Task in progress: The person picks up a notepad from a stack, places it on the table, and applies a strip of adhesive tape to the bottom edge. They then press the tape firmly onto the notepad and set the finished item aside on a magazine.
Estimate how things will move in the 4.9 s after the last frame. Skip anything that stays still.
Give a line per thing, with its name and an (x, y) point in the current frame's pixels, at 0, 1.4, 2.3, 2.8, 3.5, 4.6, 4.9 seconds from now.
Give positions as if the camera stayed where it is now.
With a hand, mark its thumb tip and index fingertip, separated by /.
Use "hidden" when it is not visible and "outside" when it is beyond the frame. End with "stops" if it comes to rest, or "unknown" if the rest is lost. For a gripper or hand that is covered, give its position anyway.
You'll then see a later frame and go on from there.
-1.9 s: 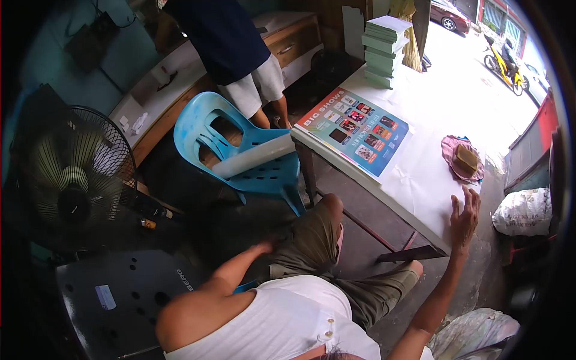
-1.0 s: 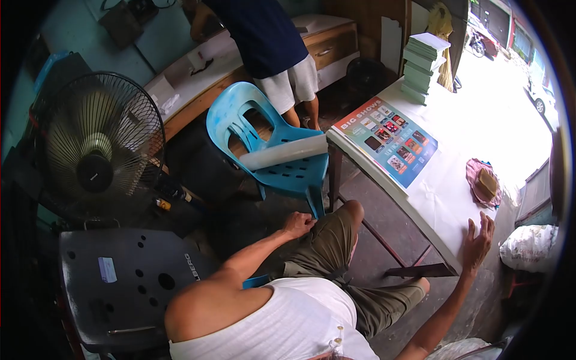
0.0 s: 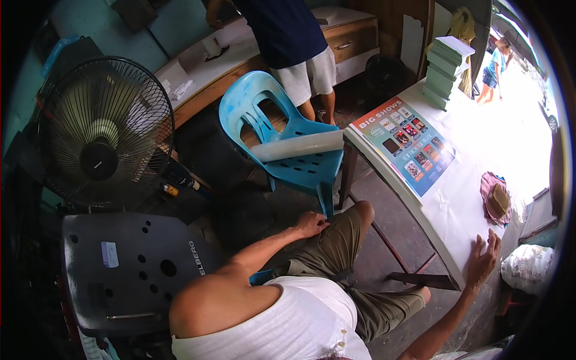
white-covered notepad: (455, 46) hidden (459, 48) (454, 49) (444, 197) (461, 229) (464, 220)
brown paper tape strip: hidden hidden hidden hidden hidden (445, 228) (436, 237)
left hand: (329, 225)/(322, 224) (391, 164)/(395, 152) (463, 63)/(448, 35) (453, 58)/(443, 35) (422, 210)/(453, 189) (462, 229)/(471, 218) (461, 215)/(470, 209)
right hand: (483, 238)/(492, 230) (483, 237)/(490, 235) (479, 238)/(489, 232) (477, 238)/(489, 228) (480, 238)/(489, 233) (460, 257)/(472, 252) (442, 236)/(453, 227)

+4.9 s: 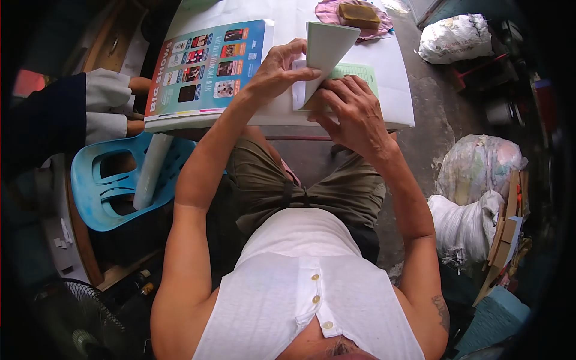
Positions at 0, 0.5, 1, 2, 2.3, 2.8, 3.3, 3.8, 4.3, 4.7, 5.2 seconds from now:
brown paper tape strip: (316, 120) (317, 145) (317, 168) (343, 139) (353, 102) (351, 78) (371, 153) hidden hidden hidden hidden
left hand: (319, 76)/(324, 59) (318, 73)/(323, 56) (325, 69)/(329, 54) (301, 93)/(294, 77) (304, 87)/(296, 71) (338, 40)/(357, 50) (358, 55)/(352, 51) (338, 179)/(347, 162) (303, 179)/(312, 167) (279, 200)/(285, 188) (288, 170)/(297, 158)
right hand: (320, 114)/(322, 96) (326, 103)/(320, 98) (324, 143)/(331, 112) (346, 105)/(343, 73) (371, 85)/(367, 72) (379, 75)/(380, 57) (388, 43)/(379, 44) (388, 142)/(392, 139) (319, 160)/(319, 152) (286, 136)/(284, 129) (291, 141)/(288, 134)

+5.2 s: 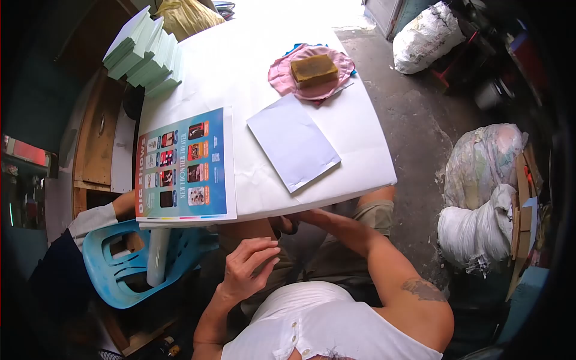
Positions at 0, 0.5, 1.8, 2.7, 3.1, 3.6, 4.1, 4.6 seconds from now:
brown paper tape strip: hidden (334, 200) (319, 178) (323, 63) (325, 63) (366, 70) (334, 38) (318, 63)
left hand: (273, 259)/(276, 251) (263, 154)/(251, 113) (251, 139)/(246, 100) (339, 106)/(323, 54) (344, 109)/(326, 57) (348, 100)/(337, 53) (347, 36)/(335, 31) (322, 70)/(297, 25)
right hand: (283, 209)/(278, 203) (365, 195)/(364, 192) (349, 163)/(346, 159) (333, 60)/(340, 53) (338, 61)/(346, 50) (384, 67)/(392, 54) (355, 73)/(351, 68) (338, 64)/(340, 67)

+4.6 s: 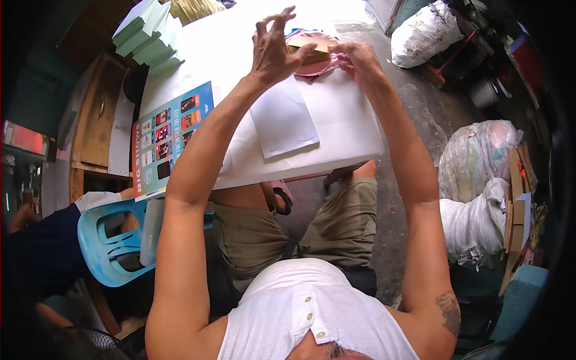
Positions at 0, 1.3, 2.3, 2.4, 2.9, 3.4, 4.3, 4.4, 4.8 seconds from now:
brown paper tape strip: (311, 43) (366, 109) (307, 191) (304, 193) (298, 182) stops
left hand: (315, 49)/(294, 10) (294, 59)/(281, 34) (267, 146)/(259, 125) (266, 179)/(260, 167) (268, 181)/(270, 189) stops
right hand: (331, 46)/(333, 49) (396, 118)/(399, 116) (337, 180)/(341, 177) (332, 179)/(337, 178) (327, 177)/(332, 178) (325, 173)/(330, 177) stops

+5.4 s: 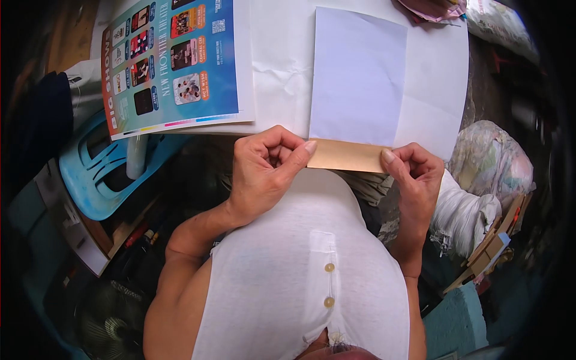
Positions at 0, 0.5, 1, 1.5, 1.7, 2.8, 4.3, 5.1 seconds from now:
brown paper tape strip: (348, 157) (346, 154) (348, 155) (348, 154) (347, 151) (352, 153) (359, 153) (360, 155)
left hand: (308, 145)/(304, 155) (306, 140)/(301, 152) (307, 143)/(302, 154) (308, 139)/(302, 153) (306, 135)/(300, 149) (316, 135)/(300, 126) (340, 120)/(353, 104) (331, 149)/(337, 111)
right hand: (385, 151)/(387, 161) (383, 149)/(384, 160) (382, 150)/(382, 160) (382, 147)/(383, 159) (383, 145)/(383, 157) (390, 139)/(391, 139) (388, 141)/(402, 133) (391, 142)/(399, 140)

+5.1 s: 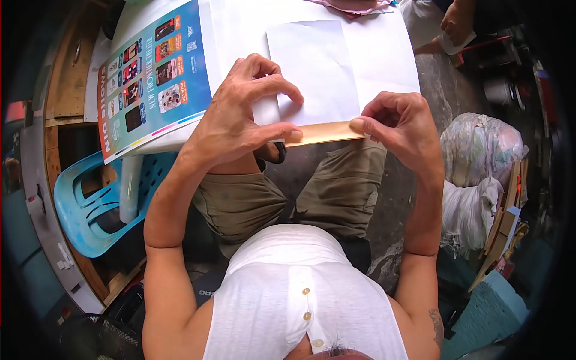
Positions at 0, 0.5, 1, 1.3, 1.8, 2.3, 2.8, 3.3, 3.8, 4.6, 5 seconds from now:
white-covered notepad: (312, 75) (312, 75) (312, 75) (312, 75) (312, 75) (312, 75) (312, 75) (335, 124) (364, 145) (303, 89) (304, 85)
brown paper tape strip: (324, 133) (325, 133) (321, 134) (320, 134) (322, 133) (322, 136) (328, 135) (392, 157) (428, 148) (308, 156) (311, 149)
left hand: (299, 140)/(295, 103) (294, 131)/(293, 99) (291, 128)/(293, 94) (290, 133)/(297, 96) (286, 131)/(295, 94) (297, 140)/(299, 93) (305, 150)/(326, 43) (308, 128)/(284, 69) (398, 112)/(443, 50) (283, 136)/(300, 129) (292, 139)/(298, 127)
right hand: (355, 122)/(363, 121) (367, 107)/(365, 112) (353, 122)/(364, 116) (349, 124)/(364, 116) (361, 111)/(367, 111) (368, 103)/(370, 102) (352, 167)/(354, 142) (368, 165)/(393, 143) (426, 158)/(469, 129) (332, 138)/(335, 132) (329, 137)/(335, 130)

